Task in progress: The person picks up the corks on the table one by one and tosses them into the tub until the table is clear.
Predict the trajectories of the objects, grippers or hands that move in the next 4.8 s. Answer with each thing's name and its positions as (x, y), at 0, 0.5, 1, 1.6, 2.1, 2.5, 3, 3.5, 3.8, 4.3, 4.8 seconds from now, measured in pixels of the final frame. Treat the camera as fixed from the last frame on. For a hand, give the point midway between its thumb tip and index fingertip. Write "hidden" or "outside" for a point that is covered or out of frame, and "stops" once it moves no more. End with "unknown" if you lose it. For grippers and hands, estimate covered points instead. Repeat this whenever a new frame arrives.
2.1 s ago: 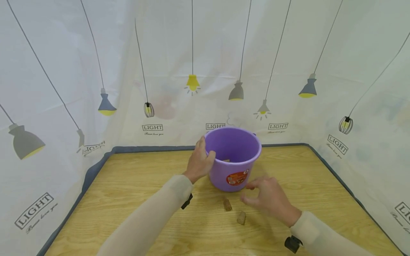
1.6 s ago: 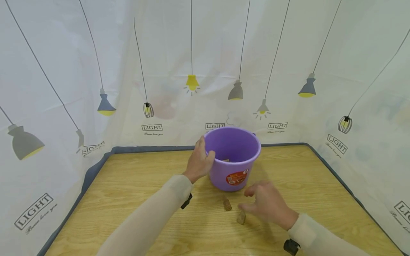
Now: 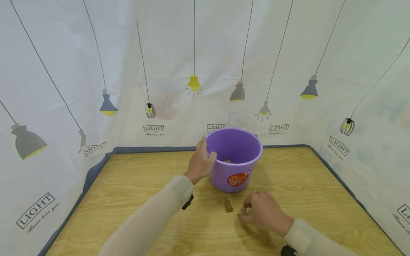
light tan cork: (243, 211) (243, 197) (243, 190) (243, 182) (244, 176) (244, 168) (244, 158) (244, 150) (244, 147) (242, 148) hidden
right hand: (241, 209) (241, 198) (240, 190) (241, 183) (242, 177) (243, 169) (243, 159) (242, 151) stops

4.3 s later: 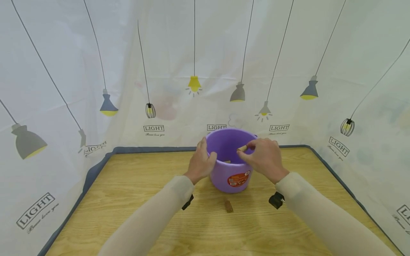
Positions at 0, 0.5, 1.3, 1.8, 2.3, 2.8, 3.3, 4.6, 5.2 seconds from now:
right hand: (239, 150) (239, 150) (240, 152) (241, 159) (240, 167) (235, 178) (234, 185) (231, 204) (230, 205)

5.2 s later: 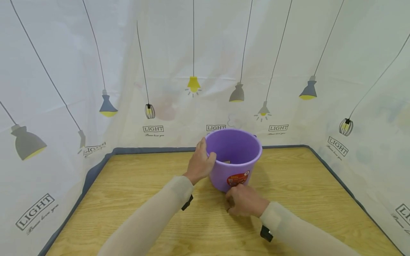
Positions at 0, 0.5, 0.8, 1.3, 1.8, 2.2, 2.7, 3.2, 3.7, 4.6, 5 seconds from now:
brown cork: (228, 206) (228, 205) (228, 204) (230, 200) (230, 196) (231, 190) (232, 181) (235, 168) (239, 154) (241, 147) (239, 151)
right hand: (230, 205) (229, 205) (229, 205) (229, 202) (229, 199) (230, 192) (231, 183) (235, 170) (237, 157) (238, 150) (236, 152)

